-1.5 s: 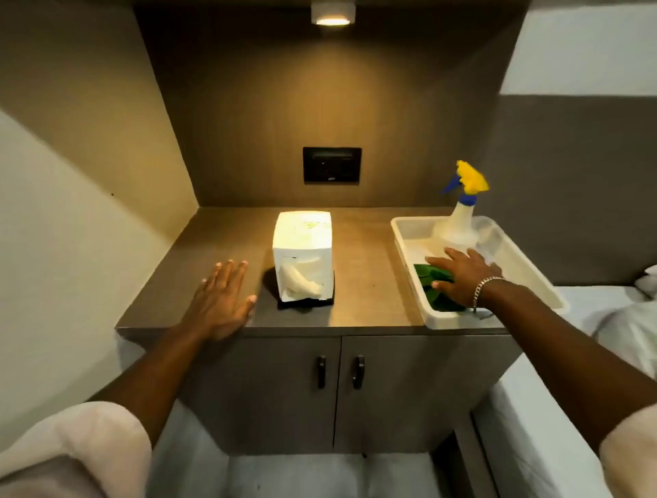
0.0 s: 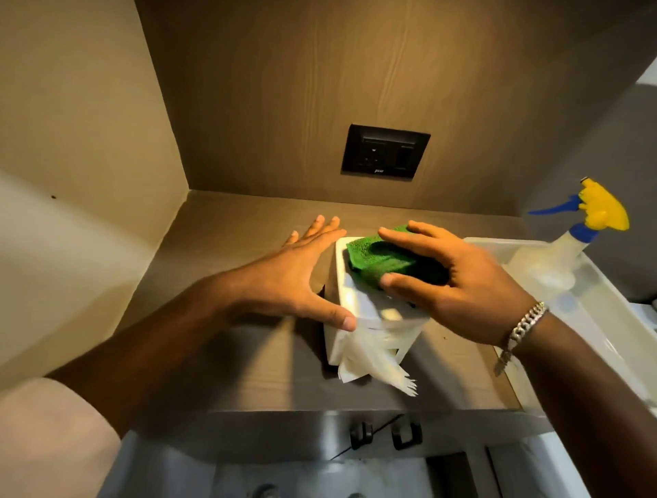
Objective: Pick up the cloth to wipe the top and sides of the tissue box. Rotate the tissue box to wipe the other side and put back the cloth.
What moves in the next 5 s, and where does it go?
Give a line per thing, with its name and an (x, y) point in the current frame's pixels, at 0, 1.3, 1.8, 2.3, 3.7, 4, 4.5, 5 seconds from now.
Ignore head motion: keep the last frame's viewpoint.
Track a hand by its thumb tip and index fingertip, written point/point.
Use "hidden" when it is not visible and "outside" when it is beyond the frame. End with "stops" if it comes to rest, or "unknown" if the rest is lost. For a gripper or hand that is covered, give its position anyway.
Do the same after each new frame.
green cloth: (392, 260) (381, 258) (486, 331) (455, 316) (429, 328) (468, 411) (515, 473) (497, 416)
white tissue box: (376, 304) (376, 304) (376, 304) (376, 311) (362, 312) (375, 306) (367, 316) (371, 315)
left hand: (355, 327)/(348, 225) (352, 327)/(359, 225) (392, 331)/(372, 230) (433, 312)/(413, 238) (400, 270)/(404, 231) (411, 275)/(403, 232) (414, 333)/(408, 242) (445, 266)/(364, 267)
right hand: (381, 276)/(376, 229) (356, 282)/(354, 255) (474, 348)/(460, 318) (444, 308)/(445, 282) (421, 323)/(419, 296) (447, 402)/(451, 367) (520, 467)/(499, 405) (479, 387)/(494, 355)

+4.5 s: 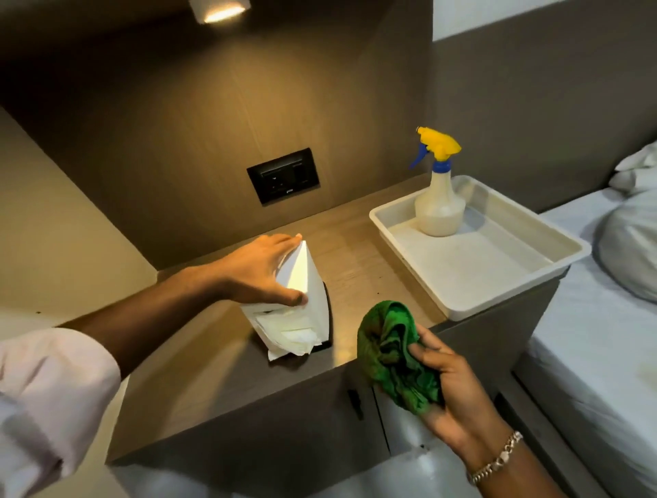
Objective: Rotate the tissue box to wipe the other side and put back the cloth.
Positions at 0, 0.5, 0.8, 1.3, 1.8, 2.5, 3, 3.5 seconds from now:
green cloth: (396, 355) (378, 325) (356, 302) (333, 298) (309, 310) (245, 364) (434, 272) (447, 259)
white tissue box: (292, 300) (302, 300) stops
left hand: (309, 294)/(299, 234) (327, 239)/(280, 266) (332, 242)/(285, 274) (312, 259)/(326, 226) (312, 261)/(332, 228) (314, 262)/(330, 228) (316, 258)/(307, 224) (324, 251)/(298, 225)
right hand: (403, 351)/(385, 317) (373, 312)/(369, 284) (351, 302)/(355, 273) (325, 293)/(342, 267) (296, 307)/(312, 281) (226, 367)/(227, 345) (423, 257)/(416, 233) (436, 287)/(424, 251)

